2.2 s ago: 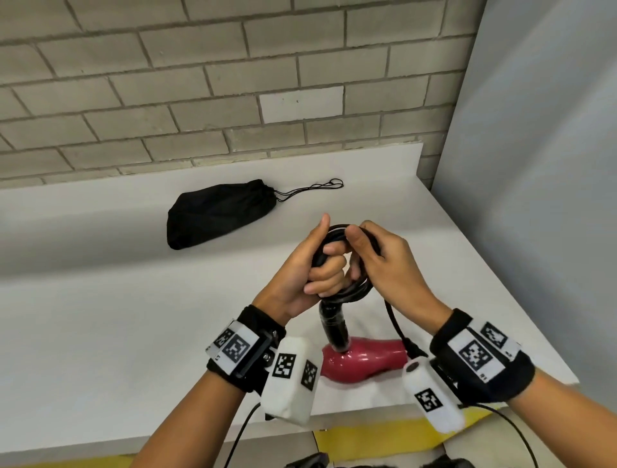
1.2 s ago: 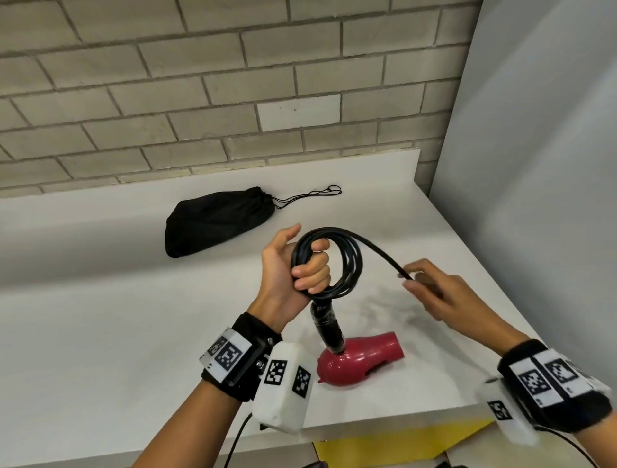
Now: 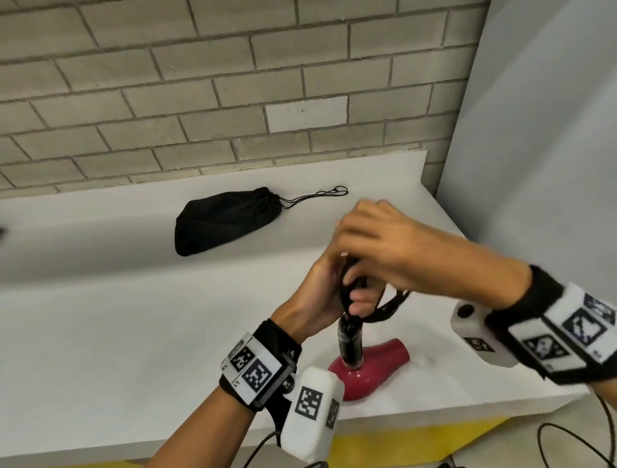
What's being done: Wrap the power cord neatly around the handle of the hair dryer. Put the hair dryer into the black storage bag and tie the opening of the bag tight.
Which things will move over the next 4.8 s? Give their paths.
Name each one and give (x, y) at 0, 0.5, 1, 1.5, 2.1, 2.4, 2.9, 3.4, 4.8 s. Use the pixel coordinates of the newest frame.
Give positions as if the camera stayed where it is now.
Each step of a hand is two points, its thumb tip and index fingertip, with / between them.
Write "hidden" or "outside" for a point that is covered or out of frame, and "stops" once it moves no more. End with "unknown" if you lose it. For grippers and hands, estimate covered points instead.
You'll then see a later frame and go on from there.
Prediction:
red hair dryer with black handle and cord: (364, 370) (361, 374) (365, 374) (359, 363) (352, 365) (350, 364) (331, 365) (323, 370) hidden
left hand: (354, 238)/(376, 285) (337, 217)/(370, 289) (383, 286)/(368, 289) (379, 275)/(373, 273) (374, 265)/(375, 267) (367, 254)/(370, 268) (359, 258)/(364, 250) (376, 272)/(376, 266) unknown
right hand: (347, 265)/(337, 262) (377, 252)/(347, 243) (365, 310)/(368, 251) (398, 271)/(388, 257) (385, 294)/(370, 271) (378, 272)/(373, 242) (404, 275)/(412, 254) (363, 292)/(375, 224) unknown

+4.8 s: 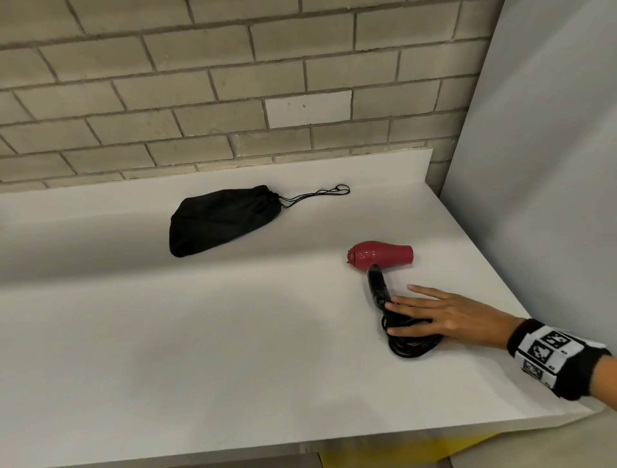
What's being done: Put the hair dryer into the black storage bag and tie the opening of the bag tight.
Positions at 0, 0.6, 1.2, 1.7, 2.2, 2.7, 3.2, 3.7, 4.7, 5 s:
black drawstring storage bag: (222, 219) (222, 219) hidden hidden hidden (234, 334) (269, 298) (306, 282) (307, 262) (314, 257)

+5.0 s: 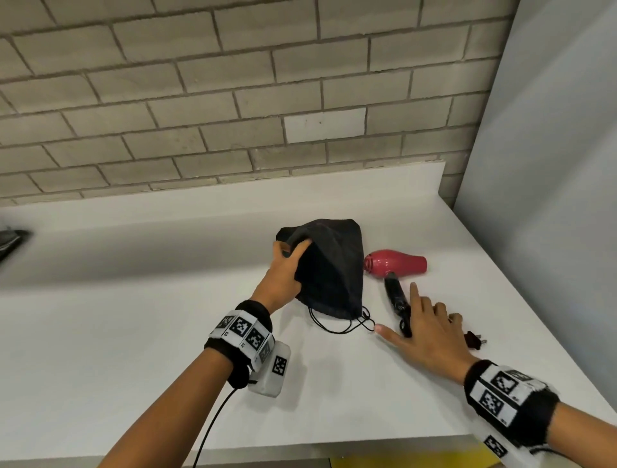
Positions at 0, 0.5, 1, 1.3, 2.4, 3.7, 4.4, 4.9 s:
red hair dryer with black handle and cord: (391, 265) (388, 257) (316, 291) (336, 275) (346, 271) hidden hidden hidden
black drawstring storage bag: (329, 264) (328, 262) (334, 263) (328, 262) (323, 246) (329, 264) (339, 278) (337, 275)
left hand: (294, 281)/(309, 239) (293, 279)/(309, 236) (296, 300)/(314, 242) (302, 306)/(332, 253) (318, 314)/(318, 251) (315, 330)/(322, 261) (335, 385)/(360, 361) unknown
right hand: (378, 327)/(413, 289) (414, 304)/(423, 306) (384, 324)/(389, 326) (369, 300)/(378, 304) (357, 238)/(349, 245) (317, 291)/(316, 265) (389, 291)/(391, 296) unknown

